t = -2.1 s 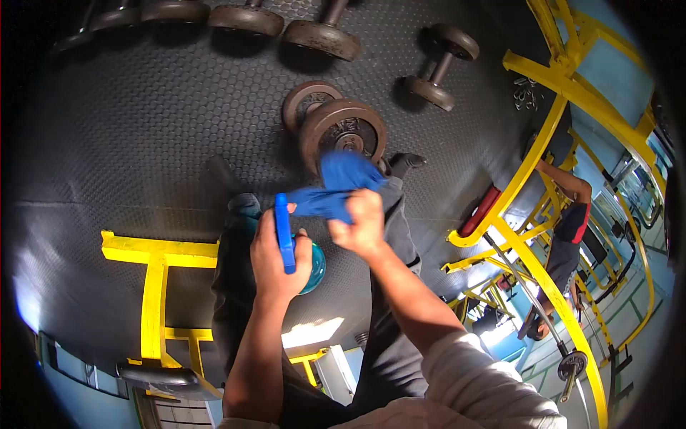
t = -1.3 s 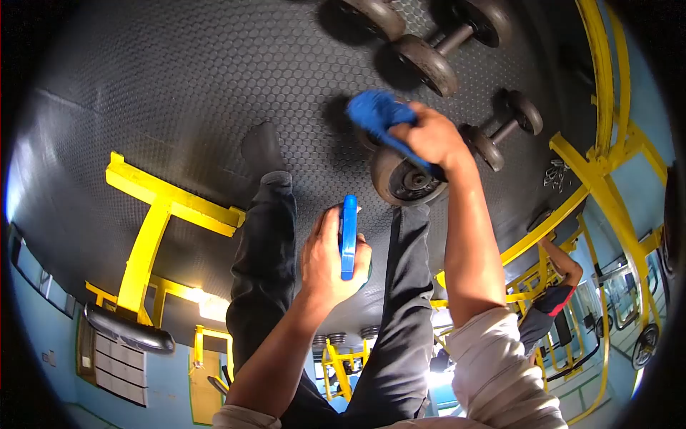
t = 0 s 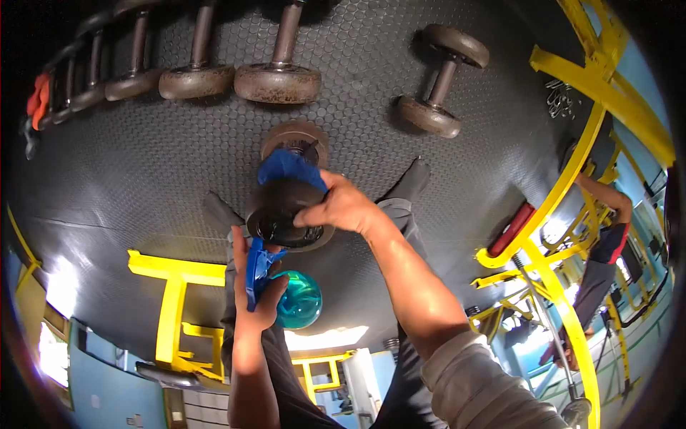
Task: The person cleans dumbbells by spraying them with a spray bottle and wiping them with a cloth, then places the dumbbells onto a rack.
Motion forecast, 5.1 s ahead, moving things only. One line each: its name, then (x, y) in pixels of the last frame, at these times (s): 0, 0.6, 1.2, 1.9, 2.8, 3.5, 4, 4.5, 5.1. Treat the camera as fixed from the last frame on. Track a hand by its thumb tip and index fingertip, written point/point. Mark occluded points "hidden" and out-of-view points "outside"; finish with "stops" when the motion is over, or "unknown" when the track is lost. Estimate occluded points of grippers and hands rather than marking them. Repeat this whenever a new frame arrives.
teal spray bottle with blue trigger: (283, 292) (253, 306) (238, 311) (243, 309) (245, 313) (211, 302) (222, 304) (214, 313) (274, 393)
blue and grey cloth: (290, 171) (303, 237) (278, 227) (304, 231) (287, 230) (287, 225) (266, 195) (277, 207) (271, 197)
large rusty dumbbell: (292, 182) (298, 218) (304, 218) (306, 219) (296, 221) (293, 222) (278, 230) (283, 228) (288, 202)
left hand: (278, 281)/(248, 233) (252, 292)/(246, 269) (244, 301)/(227, 274) (251, 299)/(234, 268) (250, 300)/(235, 275) (212, 293)/(199, 270) (224, 292)/(209, 267) (213, 304)/(199, 278) (277, 391)/(259, 390)
right hand: (297, 219)/(290, 188) (293, 259)/(292, 254) (264, 255)/(270, 241) (306, 239)/(310, 240) (293, 237)/(304, 226) (307, 229)/(302, 220) (264, 215)/(272, 205) (278, 229)/(287, 221) (263, 228)/(256, 215)

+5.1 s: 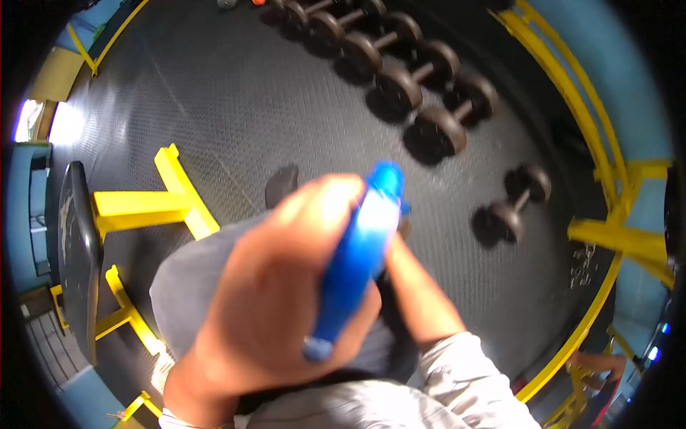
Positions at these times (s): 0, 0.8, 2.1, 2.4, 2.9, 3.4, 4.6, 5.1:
teal spray bottle with blue trigger: (354, 263) (324, 258) (377, 186) (360, 211) (360, 189) (391, 185) (383, 250) (376, 302)
blue and grey cloth: (370, 204) (352, 209) (403, 246) (404, 243) (378, 259) (429, 268) (459, 248) (432, 274)
large rusty dumbbell: (375, 217) (382, 215) (363, 250) (368, 247) (389, 234) (431, 224) (425, 219) (425, 219)
left hand: (358, 268)/(370, 202) (319, 274)/(328, 214) (390, 184)/(384, 156) (377, 193)/(355, 173) (377, 191)/(359, 176) (400, 193)/(395, 177) (437, 212)/(437, 138) (408, 294)/(422, 257)
right hand: (357, 210)/(366, 192) (357, 195)/(366, 198) (409, 225)/(401, 227) (411, 227)/(402, 226) (401, 251)/(412, 258) (430, 255)/(464, 250) (400, 241)/(398, 216) (462, 253)/(448, 250)

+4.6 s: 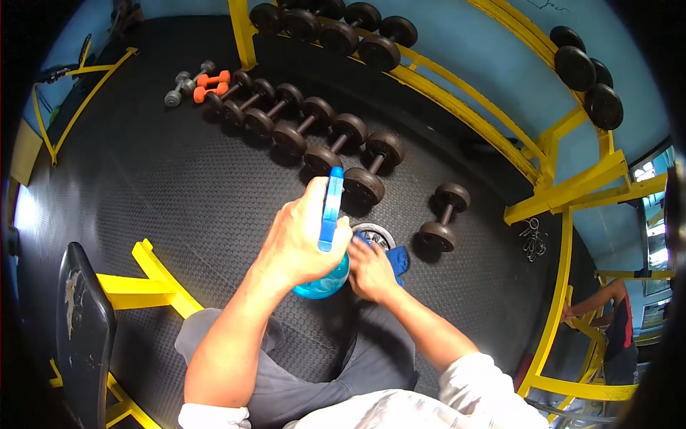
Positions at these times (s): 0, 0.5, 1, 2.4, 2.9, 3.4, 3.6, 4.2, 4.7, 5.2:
teal spray bottle with blue trigger: (326, 249) (346, 317) (330, 309) (313, 301) (305, 303) (298, 277) (272, 266) (252, 255) stops
blue and grey cloth: (394, 261) (386, 293) (384, 206) (367, 239) (358, 265) (327, 274) (285, 269) (274, 266) (282, 258) (282, 258)
left hand: (344, 222)/(335, 191) (367, 302)/(368, 274) (352, 314)/(362, 292) (337, 308)/(343, 290) (333, 308)/(337, 285) (307, 267)/(291, 240) (279, 258)/(259, 232) (255, 258)/(232, 253) (338, 272)/(318, 202) (336, 269)/(332, 241)
right hand: (349, 270)/(342, 253) (403, 267)/(392, 269) (332, 238)/(338, 240) (368, 254)/(375, 240) (351, 290)/(362, 285) (334, 297)/(340, 287) (289, 275)/(293, 272) (289, 285)/(279, 267) (365, 224)/(384, 225) (361, 224)/(378, 222)

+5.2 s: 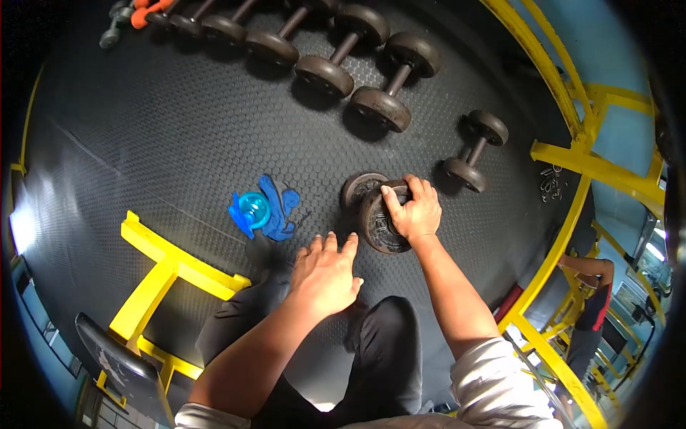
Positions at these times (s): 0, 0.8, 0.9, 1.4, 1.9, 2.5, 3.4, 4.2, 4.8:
large rusty dumbbell: (381, 208) (380, 212) (378, 221) (373, 244) (621, 250) hidden hidden hidden hidden
left hand: (358, 280)/(351, 234) (361, 262)/(331, 240) (373, 276)/(345, 256) (329, 357)/(296, 325) unknown
right hand: (385, 191)/(405, 181) (369, 211)/(369, 222) (368, 219)/(364, 227) (364, 233)/(360, 236) (632, 233)/(634, 246) unknown

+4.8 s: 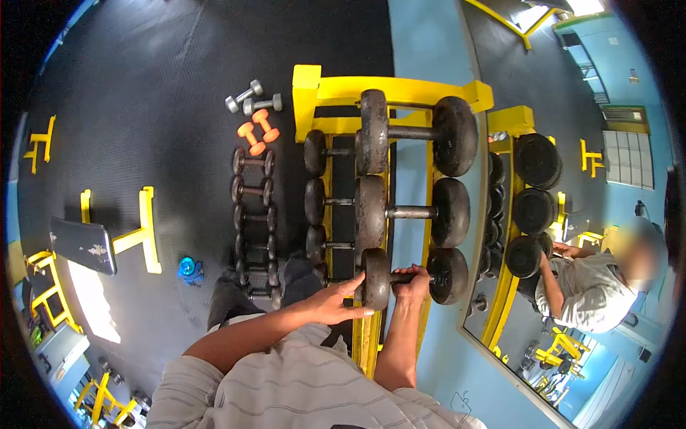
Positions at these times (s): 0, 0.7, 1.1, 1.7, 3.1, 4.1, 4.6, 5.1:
teal spray bottle with blue trigger: (188, 267) (188, 267) (188, 267) (188, 267) (188, 274) (185, 360) (183, 384) (147, 353)
blue and grey cloth: (197, 275) (197, 275) (197, 275) (197, 275) (197, 275) (163, 342) (181, 380) (175, 371)
left hand: (366, 315)/(363, 273) (340, 314)/(335, 272) (185, 282)/(187, 252) (113, 334)/(120, 329) (184, 280)/(187, 292) (177, 377)/(183, 382) (181, 407)/(194, 409) (149, 377)/(160, 379)
right hand: (414, 266)/(415, 269) (406, 286)/(414, 285) (167, 253)/(167, 243) (89, 309)/(88, 303) (184, 289)/(186, 288) (156, 349)/(155, 346) (174, 392)/(183, 396) (173, 393)/(171, 386)

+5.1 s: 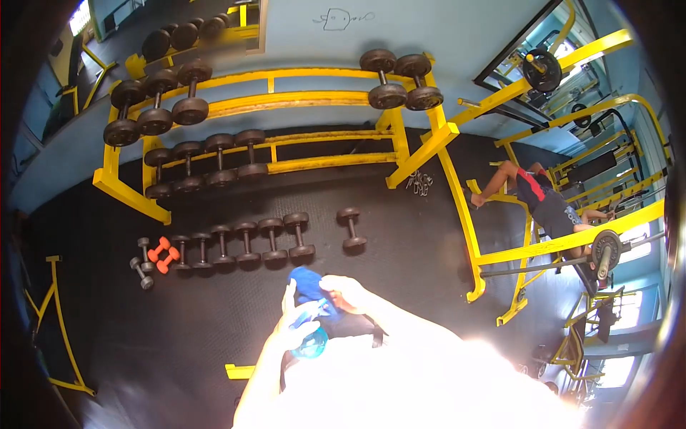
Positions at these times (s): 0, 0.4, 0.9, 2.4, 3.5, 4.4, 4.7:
teal spray bottle with blue trigger: (308, 335) (307, 315) (337, 306) (314, 318) (330, 323) (316, 325) (310, 326)
blue and grey cloth: (311, 289) (303, 289) (325, 296) (299, 311) (326, 304) (305, 272) (286, 291)
large rusty dumbbell: (299, 237) (299, 237) (301, 238) (298, 280) (292, 284) stops
left hand: (315, 324)/(316, 307) (302, 300)/(294, 287) (327, 297)/(318, 291) (301, 312)/(290, 311) (320, 318)/(310, 307) (308, 313)/(298, 309) (300, 316)/(289, 313)
right hand: (325, 282)/(318, 286) (323, 263)/(329, 257) (292, 232)/(296, 234) (306, 276)/(299, 277) (327, 301)/(325, 302) (302, 280)/(302, 269) (294, 305)/(284, 298)

